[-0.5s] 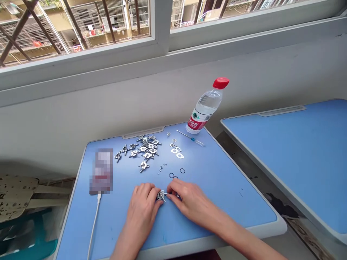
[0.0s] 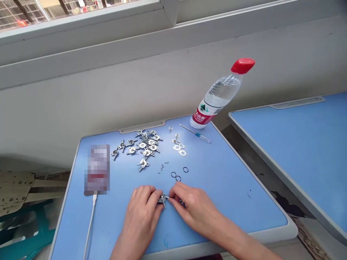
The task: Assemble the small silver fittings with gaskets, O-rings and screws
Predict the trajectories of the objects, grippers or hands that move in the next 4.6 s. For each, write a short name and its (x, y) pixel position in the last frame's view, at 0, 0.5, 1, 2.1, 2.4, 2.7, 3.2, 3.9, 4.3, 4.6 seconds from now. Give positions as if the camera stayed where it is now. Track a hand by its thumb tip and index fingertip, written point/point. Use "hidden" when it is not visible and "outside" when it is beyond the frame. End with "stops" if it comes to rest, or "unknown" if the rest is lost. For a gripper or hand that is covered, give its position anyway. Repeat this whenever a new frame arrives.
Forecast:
small thin screwdriver: (179, 201) (179, 202) (179, 203) hidden hidden hidden hidden (176, 186) (166, 194) (164, 198)
left hand: (158, 200)/(162, 193) (159, 199)/(163, 195) (159, 199)/(163, 196) (156, 200)/(163, 199) (156, 200)/(162, 199) (157, 201)/(163, 200) stops
right hand: (173, 197)/(173, 202) (173, 197)/(173, 203) (172, 198)/(173, 204) (170, 162)/(167, 163) (173, 162)/(171, 167) (169, 190)/(166, 197) (165, 194)/(161, 202) (176, 171)/(174, 185) (165, 181)/(166, 194) (164, 190)/(166, 201)

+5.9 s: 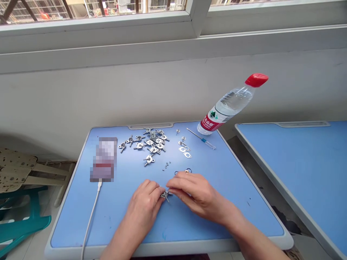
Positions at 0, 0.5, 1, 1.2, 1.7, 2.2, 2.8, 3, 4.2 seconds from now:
small thin screwdriver: (170, 192) (172, 193) (175, 191) (177, 191) (176, 185) (172, 183) (177, 181) (174, 185) (174, 183)
right hand: (174, 188)/(167, 190) (175, 188)/(171, 191) (173, 187)/(167, 186) (176, 191)/(166, 186) (179, 186)/(170, 185) (178, 185)/(169, 183) (178, 178)/(179, 185) (176, 182)/(176, 191) (177, 183)/(176, 191)

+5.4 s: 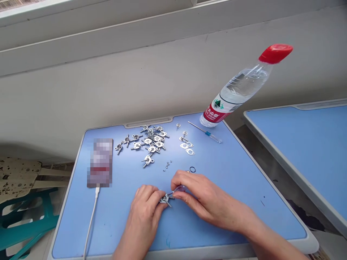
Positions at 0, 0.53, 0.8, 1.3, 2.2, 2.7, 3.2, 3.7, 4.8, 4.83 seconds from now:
small thin screwdriver: (176, 190) (175, 191) (169, 192) (171, 191) (171, 192) (174, 190) (184, 187) (184, 189) (180, 181) (179, 182)
left hand: (163, 200)/(168, 197) (162, 201)/(166, 200) (161, 201)/(166, 203) (162, 201)/(166, 204) (162, 200)/(165, 203) (164, 199)/(168, 199) (168, 203)/(167, 202) (163, 197)/(161, 188) (163, 200)/(168, 200) (163, 200)/(168, 200)
right hand: (175, 190)/(176, 196) (174, 192)/(173, 198) (171, 192)/(163, 189) (170, 192)/(166, 193) (174, 192)/(164, 191) (169, 184)/(164, 182) (187, 171)/(178, 167) (183, 175)/(176, 174) stops

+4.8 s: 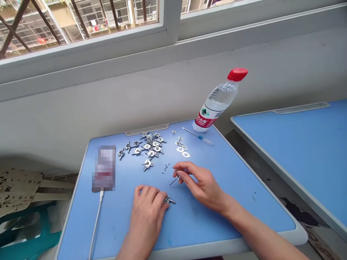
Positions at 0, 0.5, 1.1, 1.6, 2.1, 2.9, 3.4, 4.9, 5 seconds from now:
small thin screwdriver: (176, 179) (175, 181) hidden hidden hidden hidden hidden (169, 191) (169, 191)
right hand: (180, 172)/(174, 170) (180, 173)/(173, 172) (172, 164)/(171, 164) (173, 167)/(171, 172) (178, 197)/(171, 206) (176, 198)/(167, 206) (176, 196)/(166, 202) (170, 187)/(170, 196) (170, 189)/(167, 197)

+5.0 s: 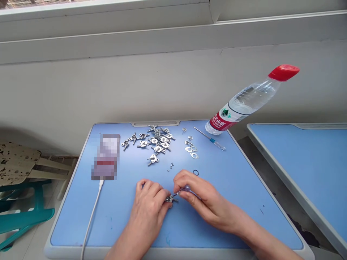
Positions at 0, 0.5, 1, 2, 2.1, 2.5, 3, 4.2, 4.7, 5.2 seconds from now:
small thin screwdriver: (180, 191) (173, 192) hidden hidden hidden (187, 205) (188, 203) (179, 204) stops
left hand: (167, 197)/(170, 200) (166, 199)/(171, 200) (167, 197)/(173, 197) (167, 196)/(173, 192) (168, 197)/(173, 195) (170, 196)/(172, 195) (171, 198)/(174, 197) (167, 198)/(172, 198) (165, 198)/(173, 192) (164, 198)/(170, 187)
right hand: (181, 190)/(177, 197) (177, 190)/(169, 191) (179, 189)/(167, 190) (172, 195)/(158, 192) (179, 195)/(162, 193) (179, 192)/(169, 189) (186, 193)/(172, 190) (174, 195)/(177, 196) (179, 196)/(172, 194) (180, 193)/(179, 194)

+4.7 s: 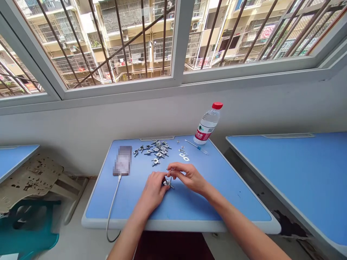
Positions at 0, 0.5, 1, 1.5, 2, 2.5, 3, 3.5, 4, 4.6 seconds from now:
right hand: (171, 171)/(167, 173) (171, 170)/(171, 172) (167, 172)/(166, 175) (167, 174)/(165, 177) (167, 174)/(165, 179) (167, 176)/(163, 178) (164, 173)/(165, 179) (165, 173)/(158, 173) (167, 172)/(161, 170) (168, 172)/(162, 172)

